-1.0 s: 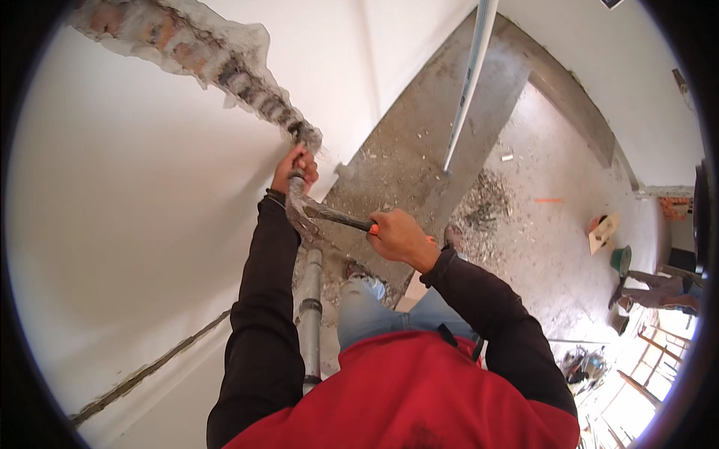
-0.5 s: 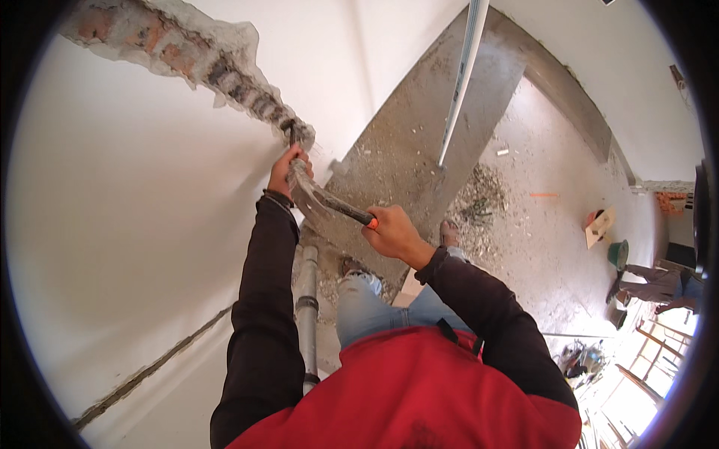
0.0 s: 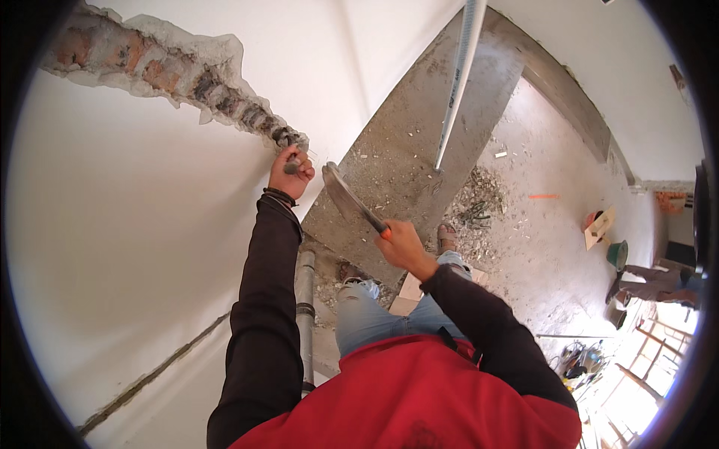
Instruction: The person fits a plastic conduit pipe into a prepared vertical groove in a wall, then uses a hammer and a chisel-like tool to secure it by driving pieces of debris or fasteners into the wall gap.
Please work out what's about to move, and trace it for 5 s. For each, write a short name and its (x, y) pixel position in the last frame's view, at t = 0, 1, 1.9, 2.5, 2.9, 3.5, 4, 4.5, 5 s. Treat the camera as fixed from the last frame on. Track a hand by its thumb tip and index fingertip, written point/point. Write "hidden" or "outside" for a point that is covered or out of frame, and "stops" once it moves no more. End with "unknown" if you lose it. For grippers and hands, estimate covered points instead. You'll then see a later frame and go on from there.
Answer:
steel chisel: (291, 156) (306, 157) (304, 160) (323, 170) (307, 160) (310, 166) (314, 162) (320, 167) (318, 156)
claw hammer with black and orange handle: (368, 216) (349, 207) (493, 276) (497, 285) (466, 252) (370, 227) (406, 260) (391, 240) (417, 210)
left hand: (295, 146)/(296, 155) (308, 150)/(304, 160) (297, 154)/(308, 152) (313, 165)/(321, 167) (304, 155)/(311, 157) (307, 158)/(315, 163) (313, 154)/(320, 161) (316, 158)/(327, 165) (310, 147)/(322, 153)
right hand: (381, 236)/(387, 234) (365, 230)/(369, 227) (494, 298)/(499, 298) (499, 305)/(503, 307) (461, 270)/(469, 273) (360, 242)/(362, 247) (359, 250)/(361, 255) (376, 263)/(380, 270) (396, 238)/(402, 246)

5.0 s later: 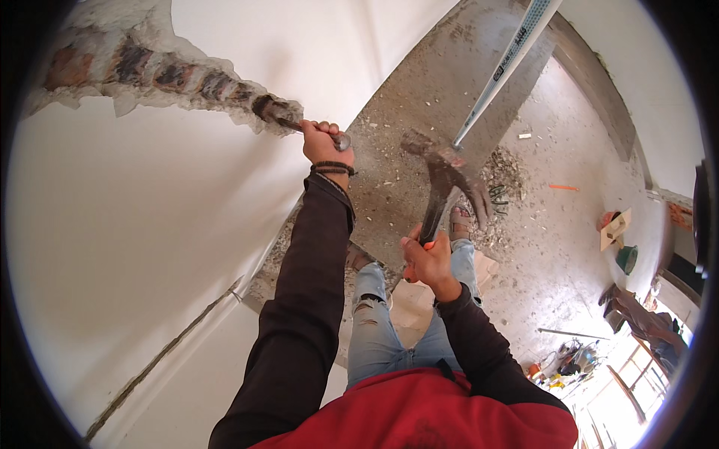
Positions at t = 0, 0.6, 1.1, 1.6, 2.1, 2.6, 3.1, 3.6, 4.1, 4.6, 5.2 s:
steel chisel: (311, 130) (303, 124) (289, 154) (297, 137) (300, 131) (293, 133) (299, 126) (303, 118) (299, 129) (298, 132) (293, 150)
claw hammer with black and orange handle: (435, 208) (413, 186) (379, 220) (411, 297) (404, 271) (404, 244) (382, 204) (361, 185) (465, 262) (412, 259) (408, 248)
left hand: (302, 119)/(316, 126) (299, 115)/(307, 119) (286, 142)/(293, 151) (296, 122)/(301, 133) (298, 118)/(300, 129) (292, 118)/(295, 128) (300, 115)/(302, 125) (303, 109)/(304, 118) (302, 119)/(304, 126) (303, 124)/(304, 132) (302, 146)/(304, 155)
right hand: (406, 241)/(412, 251) (386, 225)/(389, 232) (373, 254)/(380, 258) (369, 249)/(379, 255) (358, 241)/(368, 239) (372, 259)/(385, 265) (363, 241)/(373, 246) (358, 230)/(368, 234) (383, 254)/(387, 263) (359, 246)/(364, 249) (412, 279)/(418, 279)

